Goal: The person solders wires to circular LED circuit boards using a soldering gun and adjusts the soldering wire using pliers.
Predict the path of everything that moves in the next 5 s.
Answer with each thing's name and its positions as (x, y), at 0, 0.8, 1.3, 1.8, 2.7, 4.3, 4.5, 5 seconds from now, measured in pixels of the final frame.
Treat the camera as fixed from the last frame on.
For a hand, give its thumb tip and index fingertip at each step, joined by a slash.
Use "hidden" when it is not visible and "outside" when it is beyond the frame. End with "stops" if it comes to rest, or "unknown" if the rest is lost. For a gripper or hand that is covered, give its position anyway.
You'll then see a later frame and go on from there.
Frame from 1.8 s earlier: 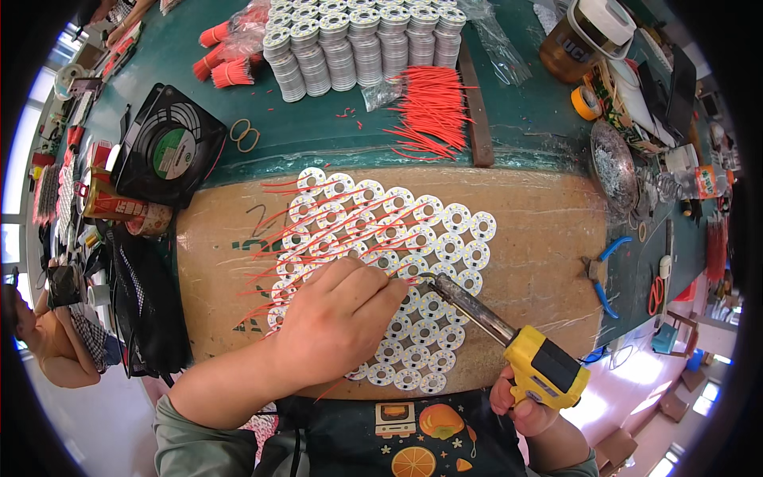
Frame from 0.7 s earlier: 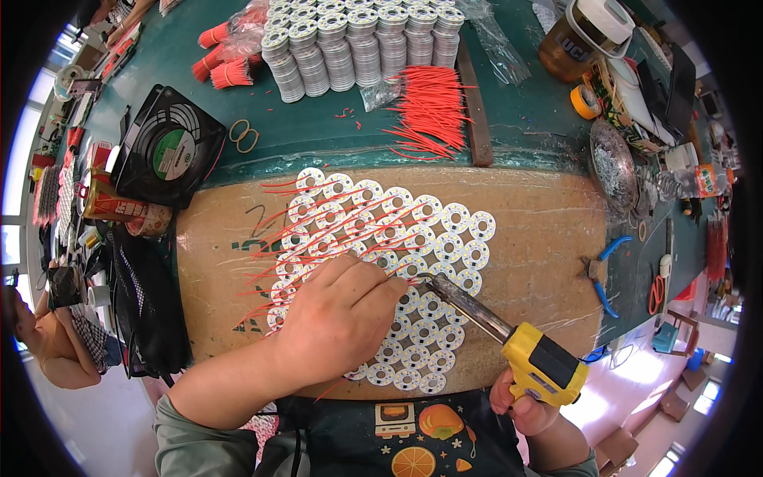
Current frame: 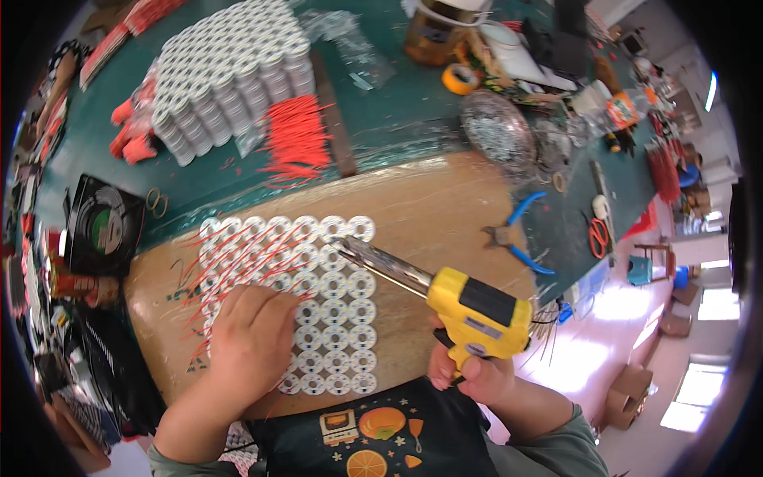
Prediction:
yellow soldering gun: (469, 310) (425, 240) (546, 155) (628, 207) (712, 194) hidden hidden (510, 241)
small bunch of red wires: (303, 297) (367, 237) (508, 215) (645, 194) (497, 225) hidden hidden (461, 202)
left hand: (290, 312)/(295, 305) (403, 318)/(390, 245) (532, 276)/(525, 172) (603, 312)/(612, 182) (481, 314)/(489, 238) (420, 458)/(407, 389) (491, 426)/(541, 356) (505, 331)/(478, 219)
right hand: (471, 368)/(431, 314) (425, 314)/(402, 254) (563, 384)/(560, 270) (601, 303)/(563, 269) (696, 225)/(696, 219) unknown

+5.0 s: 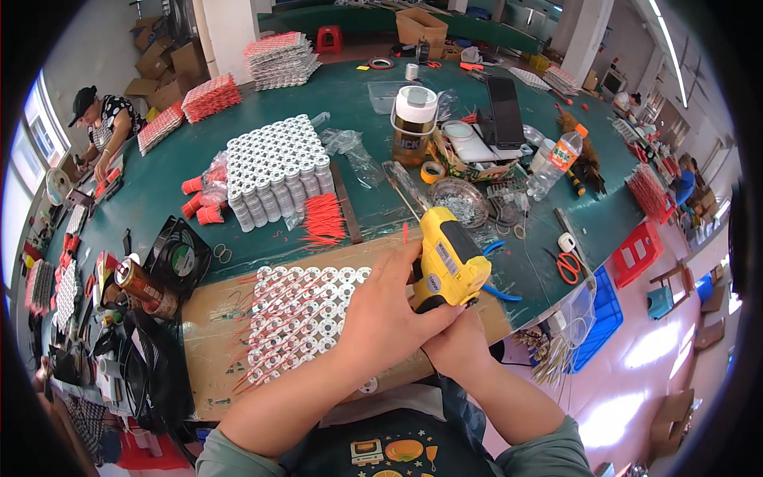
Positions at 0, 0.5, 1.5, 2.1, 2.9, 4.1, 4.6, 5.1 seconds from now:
yellow soldering gun: (447, 256) (431, 247) (435, 260) (431, 256) (430, 258) (481, 283) (478, 296) (449, 322)
small bunch of red wires: (405, 233) (399, 226) (405, 238) (401, 234) (401, 236) (445, 272) (318, 302) (327, 316)
left hand: (452, 311)/(419, 242) (435, 297)/(406, 243) (448, 313)/(404, 251) (446, 309)/(403, 247) (441, 308)/(402, 247) (478, 338)/(449, 284) (312, 322)/(321, 311) (312, 323)/(316, 313)
right hand: (411, 327)/(414, 293) (448, 349)/(449, 325) (468, 322)/(462, 302) (469, 329)/(462, 306) (467, 332)/(457, 306) (494, 305)/(469, 282) (472, 331)/(453, 316) (446, 362)/(430, 337)

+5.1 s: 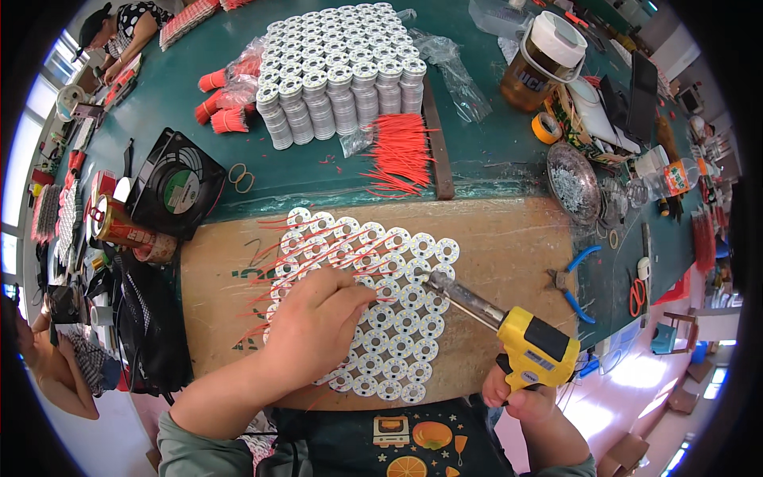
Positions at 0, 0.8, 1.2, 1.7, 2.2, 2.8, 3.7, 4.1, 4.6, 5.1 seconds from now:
yellow soldering gun: (531, 343) (532, 358) (531, 360) (534, 350) (476, 279) (388, 248) (378, 271) (374, 270) (377, 263) (362, 258)
blue-handled pliers: (569, 281) (569, 281) (569, 281) (569, 281) (569, 281) (569, 281) (569, 293) (565, 292) (560, 276) (598, 252)
small bunch of red wires: (383, 299) (389, 302) (392, 301) (391, 289) hidden hidden (435, 301) (432, 303) hidden hidden
left hand: (360, 305)/(369, 294) (359, 321)/(378, 305) (362, 322)/(382, 305) (362, 323)/(384, 306) (445, 354)/(452, 282) (441, 333)/(439, 257) (380, 327)/(414, 317) (377, 329)/(411, 316) (384, 335)/(410, 313) (371, 314)/(399, 305)
right hand: (514, 398)/(499, 348) (505, 403)/(498, 366) (505, 405)/(497, 367) (510, 398)/(498, 348) (447, 345)/(478, 265) (457, 453)/(481, 388) (553, 313)/(560, 273) (552, 314)/(551, 274) (552, 299)/(540, 279) (588, 252)/(592, 235)

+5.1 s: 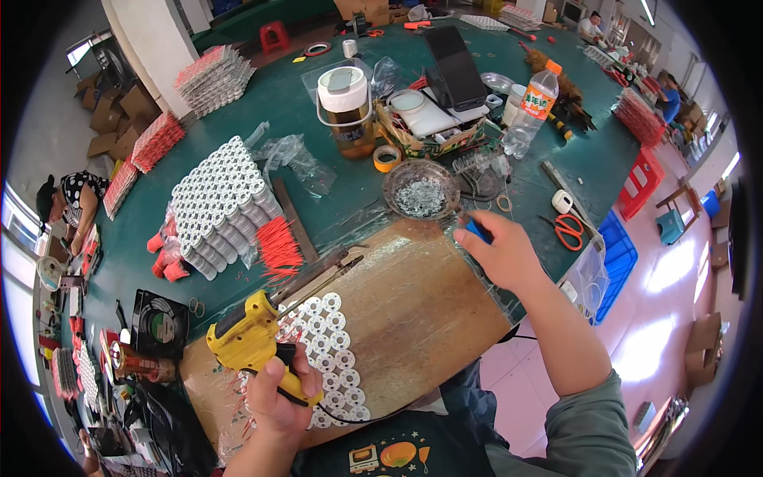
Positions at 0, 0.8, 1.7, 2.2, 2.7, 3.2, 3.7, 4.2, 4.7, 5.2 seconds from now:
yellow soldering gun: (249, 330) (307, 275) (471, 291) (427, 364) (453, 380) stops
blue-handled pliers: (475, 229) (445, 265) stops
small bunch of red wires: hidden hidden (266, 315) (303, 352) (315, 354) stops
left hand: (263, 359)/(295, 352) (327, 332)/(320, 302) (282, 347)/(274, 317) (293, 364)/(295, 352) (300, 375)/(305, 356) stops
right hand: (458, 237)/(464, 219) (415, 451)/(400, 434) (487, 330)/(440, 296) (429, 415)/(422, 396) (430, 424)/(444, 412) (429, 425)/(426, 401) (427, 422)/(445, 411) (424, 419)/(446, 409) (425, 421)/(435, 406) (428, 422)/(439, 408)

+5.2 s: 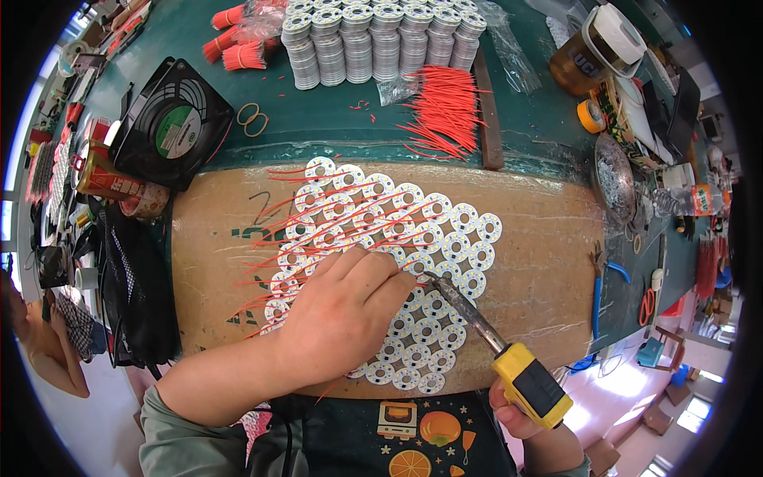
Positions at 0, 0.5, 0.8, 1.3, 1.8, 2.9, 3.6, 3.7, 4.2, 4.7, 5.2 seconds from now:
yellow soldering gun: (526, 380) (533, 369) (534, 369) (537, 366) (591, 346) (518, 389) (519, 389) (518, 389) (518, 389) (527, 394) (523, 394)
small bunch of red wires: (421, 284) (420, 283) (421, 283) (419, 282) (413, 285) (402, 293) (402, 292) (402, 293) (401, 292) (399, 292) (406, 304)
left hand: (384, 303)/(408, 282) (382, 300)/(407, 282) (380, 298)/(409, 282) (381, 298)/(408, 281) (382, 293)/(402, 281) (366, 318)/(392, 300) (367, 319)/(392, 301) (368, 319)/(392, 300) (370, 317)/(394, 299) (371, 317)/(393, 301) (380, 334)/(397, 309)
right hand: (484, 414)/(495, 402) (497, 407)/(501, 400) (496, 407)/(503, 403) (494, 416)/(502, 366) (548, 392)/(562, 333) (477, 423)/(486, 409) (476, 423)/(488, 412) (475, 422)/(486, 411) (476, 418)/(486, 408) (483, 425)/(492, 414) (480, 427)/(492, 417)

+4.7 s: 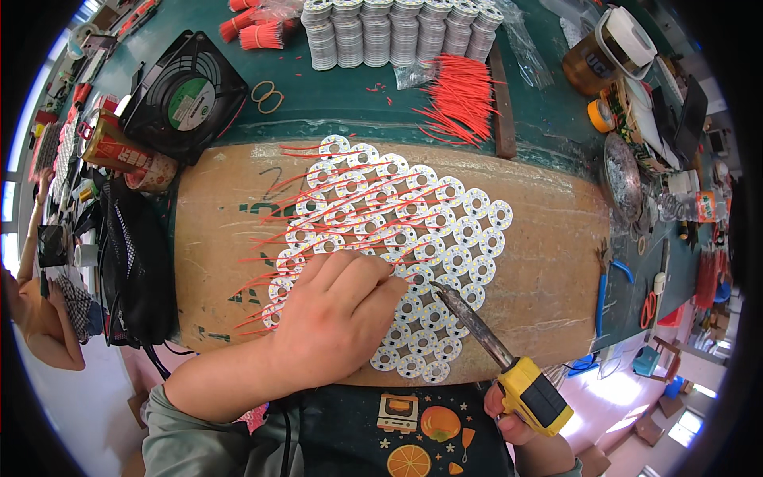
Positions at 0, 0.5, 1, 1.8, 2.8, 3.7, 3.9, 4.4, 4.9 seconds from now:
yellow soldering gun: (529, 390) (525, 390) (524, 388) (535, 386) (573, 330) (574, 330) (577, 327) (540, 371) (520, 388)
small bunch of red wires: hidden hidden hidden hidden hidden (475, 77) (470, 77) (409, 303) (419, 289)
left hand: (378, 301)/(402, 285) (387, 320)/(405, 293) (381, 314)/(408, 297) (381, 312)/(408, 295) (429, 186)/(428, 151) (456, 84)/(452, 78) (453, 87)/(447, 77) (367, 309)/(390, 285) (373, 310)/(400, 290)
right hand: (484, 421)/(493, 410) (481, 422)/(493, 413) (479, 420)/(492, 412) (495, 420)/(496, 407) (546, 376)/(537, 313) (545, 376)/(534, 312) (548, 374)/(536, 311) (503, 417)/(500, 367) (481, 428)/(483, 403)

